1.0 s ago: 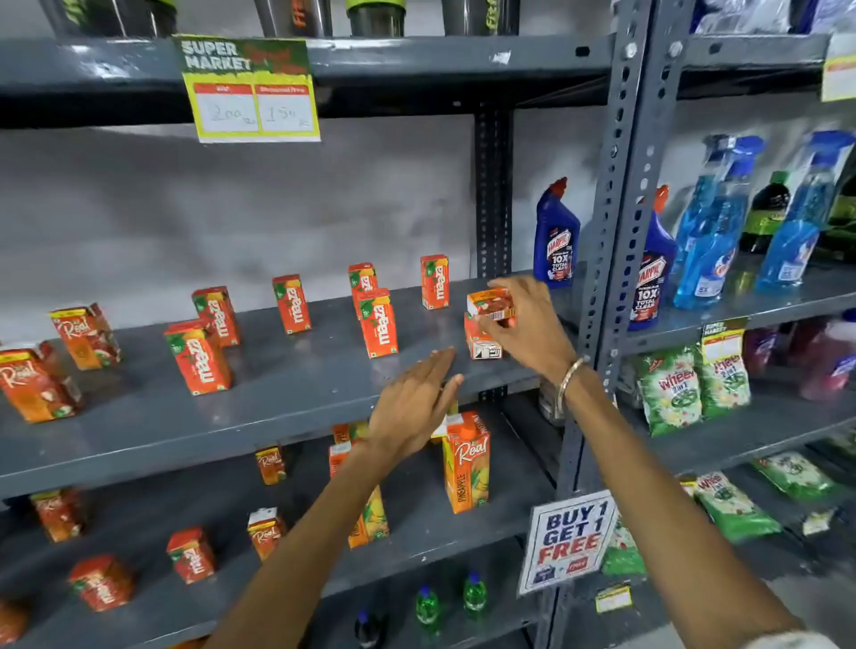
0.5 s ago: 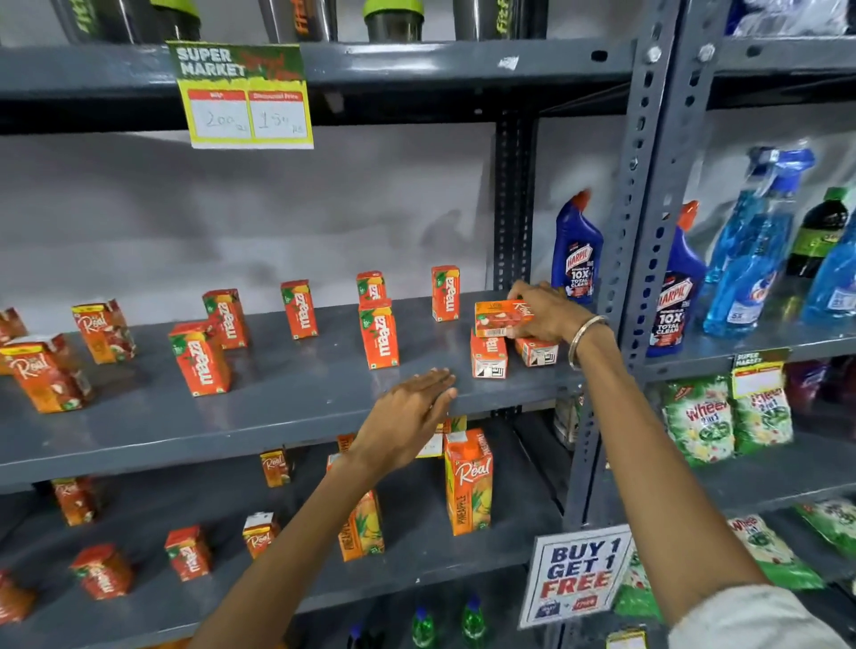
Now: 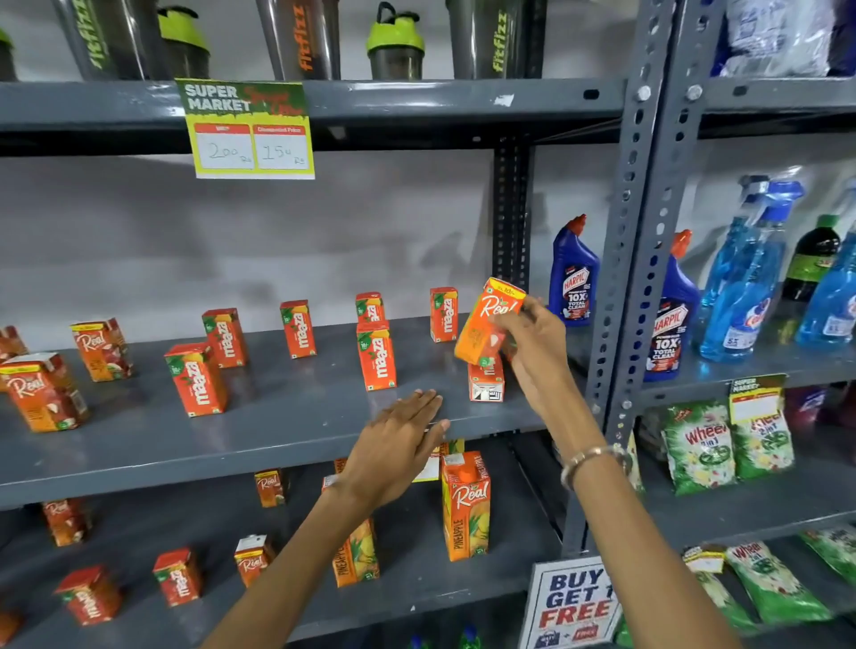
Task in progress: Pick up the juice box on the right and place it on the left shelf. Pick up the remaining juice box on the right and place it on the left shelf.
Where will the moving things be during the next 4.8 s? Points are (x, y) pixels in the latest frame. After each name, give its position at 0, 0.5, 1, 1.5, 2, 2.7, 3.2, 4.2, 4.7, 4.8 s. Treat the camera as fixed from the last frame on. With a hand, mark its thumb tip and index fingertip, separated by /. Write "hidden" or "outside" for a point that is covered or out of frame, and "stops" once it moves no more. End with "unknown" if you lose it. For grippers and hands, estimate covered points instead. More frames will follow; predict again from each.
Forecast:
orange Real juice box: (488, 322) (322, 392) outside outside outside stops
red Maaza juice box: (486, 380) (486, 380) (486, 380) (486, 380) (486, 380) (486, 380) (477, 363) (284, 362) (277, 368) (277, 368)
left hand: (443, 425)/(437, 394) (287, 458)/(281, 419) outside outside outside (267, 459)/(270, 436) (337, 437)/(332, 407) (238, 458)/(235, 425) (247, 465)/(249, 423) (287, 465)/(284, 424)
right hand: (487, 318)/(497, 300) (317, 384)/(323, 349) outside outside outside (346, 412)/(335, 417) (463, 374)/(497, 370) (257, 384)/(307, 362) (326, 412)/(345, 400) (397, 419)/(400, 419)

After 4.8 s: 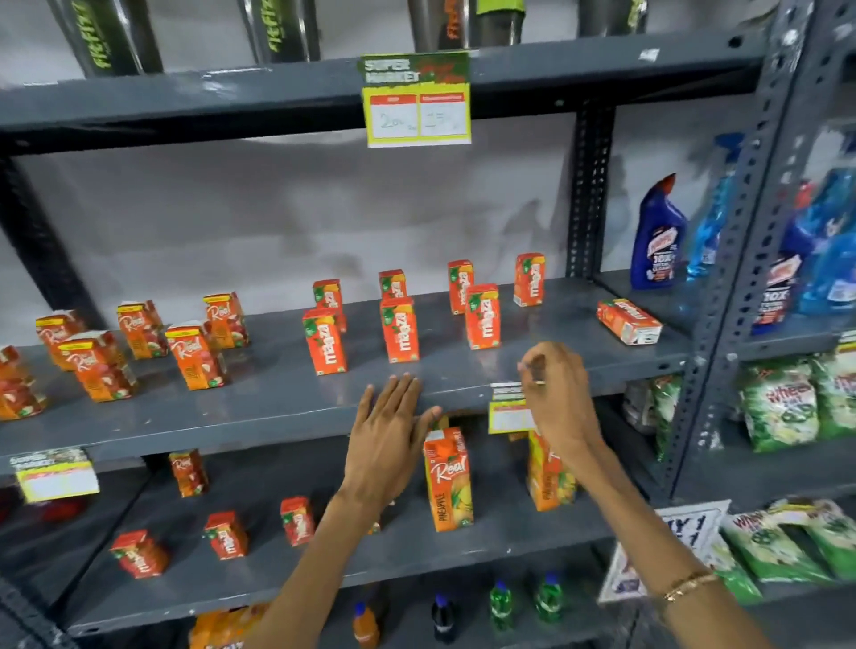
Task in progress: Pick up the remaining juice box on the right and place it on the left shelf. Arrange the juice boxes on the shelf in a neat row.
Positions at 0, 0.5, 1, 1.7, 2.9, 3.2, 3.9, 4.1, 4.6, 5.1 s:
red Maaza juice box: (629, 321) (617, 309) (608, 305) (574, 305) (584, 302) (568, 304) (568, 304) (568, 304) (568, 304) hidden
left hand: (435, 410)/(415, 378) (561, 375)/(528, 352) (561, 375)/(529, 353) (579, 342)/(554, 322) (562, 291)/(572, 304) (498, 319)/(489, 312) (377, 314)/(420, 330) (378, 313)/(417, 327) (380, 321)/(408, 345) (138, 384)/(150, 366)
right hand: (524, 370)/(528, 371) (623, 312)/(645, 306) (598, 323)/(618, 299) (581, 327)/(595, 307) (573, 327)/(566, 308) (551, 333)/(552, 290) (400, 345)/(401, 343) (398, 345)/(400, 340) (403, 348)/(417, 324) (224, 393)/(228, 351)

